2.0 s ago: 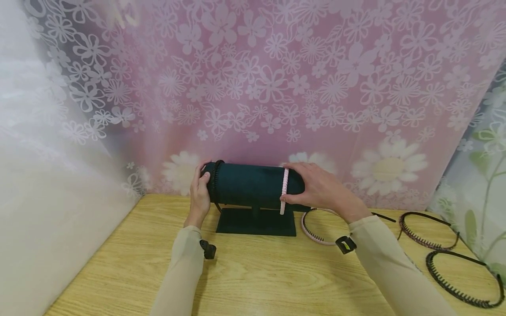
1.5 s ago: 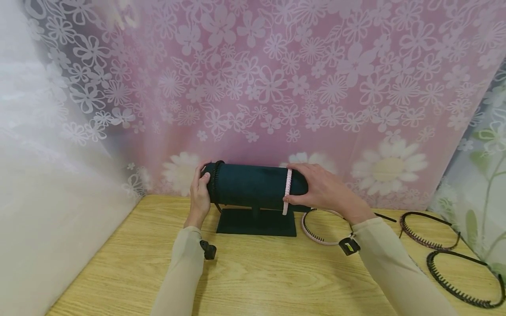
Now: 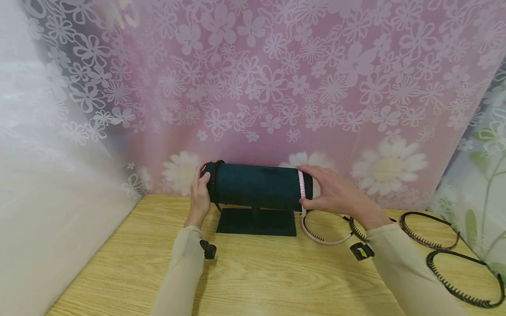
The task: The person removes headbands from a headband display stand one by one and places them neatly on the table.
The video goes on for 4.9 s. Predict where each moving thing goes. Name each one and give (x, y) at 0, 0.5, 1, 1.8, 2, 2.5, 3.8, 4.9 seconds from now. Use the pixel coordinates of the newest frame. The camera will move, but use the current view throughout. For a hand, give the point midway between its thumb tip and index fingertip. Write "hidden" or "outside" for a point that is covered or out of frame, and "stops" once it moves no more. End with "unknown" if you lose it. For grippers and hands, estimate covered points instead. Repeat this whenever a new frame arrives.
pink toothed headband: (302, 188) (304, 187) (304, 182) (306, 181) (307, 181) (320, 185) (348, 226) (372, 257)
right hand: (303, 183) (305, 183) (309, 186) (315, 191) (317, 191) (329, 197) (361, 239) (380, 273)

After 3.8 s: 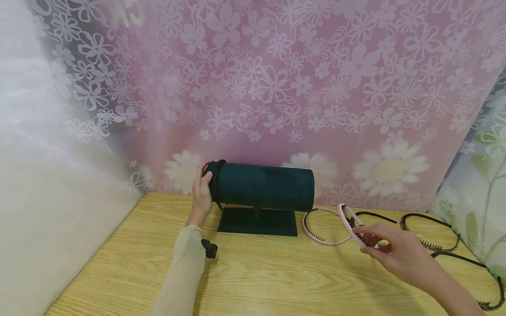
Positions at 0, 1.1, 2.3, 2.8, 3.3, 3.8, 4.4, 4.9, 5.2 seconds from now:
pink toothed headband: (350, 226) (373, 258) (396, 276) stops
right hand: (363, 240) (381, 274) (390, 293) (390, 282) (374, 246) (362, 224) (349, 207) (335, 195) (327, 190)

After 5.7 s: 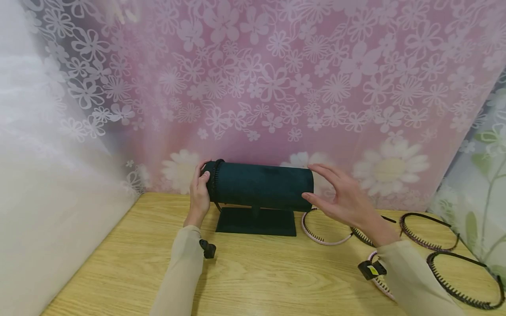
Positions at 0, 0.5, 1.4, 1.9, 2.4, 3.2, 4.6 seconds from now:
right hand: (311, 182) (296, 177) (269, 170) (255, 168) (246, 166) (229, 165) (229, 176)

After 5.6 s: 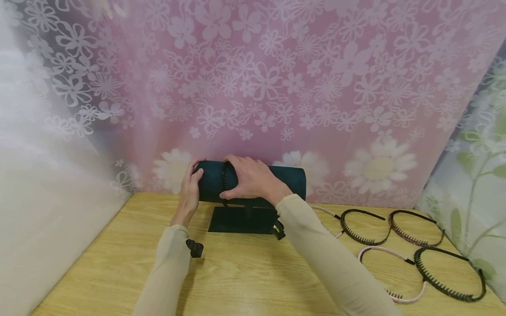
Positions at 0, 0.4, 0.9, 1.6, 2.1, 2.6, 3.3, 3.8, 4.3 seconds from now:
black toothed headband: (224, 181) (230, 181) (236, 180) (244, 182) (246, 182) (249, 182) (256, 182) (262, 183) (267, 183)
right hand: (228, 177) (234, 179) (239, 180) (247, 180) (248, 181) (251, 181) (259, 182) (264, 182) (268, 182)

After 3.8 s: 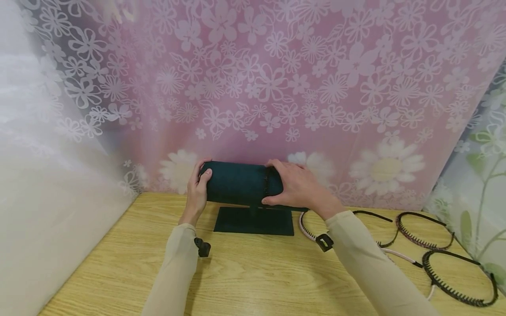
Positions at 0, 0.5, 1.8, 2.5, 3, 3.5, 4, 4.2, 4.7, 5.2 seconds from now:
black toothed headband: (266, 183) (272, 184) (277, 184) (279, 184) (282, 185) (286, 185) (289, 186) (291, 186) (294, 186) (298, 186)
right hand: (269, 183) (273, 183) (278, 184) (281, 184) (284, 184) (288, 185) (291, 185) (292, 186) (296, 186) (299, 186)

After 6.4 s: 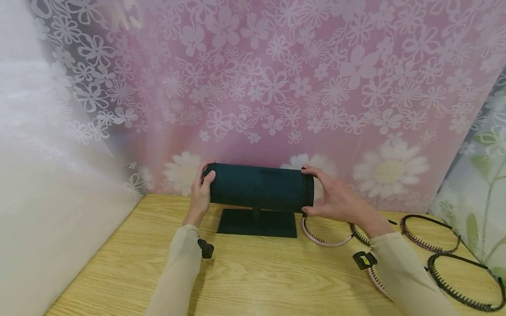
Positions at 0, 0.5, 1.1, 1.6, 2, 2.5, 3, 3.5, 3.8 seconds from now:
black toothed headband: (306, 189) (308, 189) (310, 189) (311, 188) (310, 187) (312, 186) (320, 190) (326, 199) (329, 204)
right hand: (306, 190) (309, 190) (312, 190) (315, 194) (316, 197) (319, 199) (327, 204) (333, 213) (337, 218)

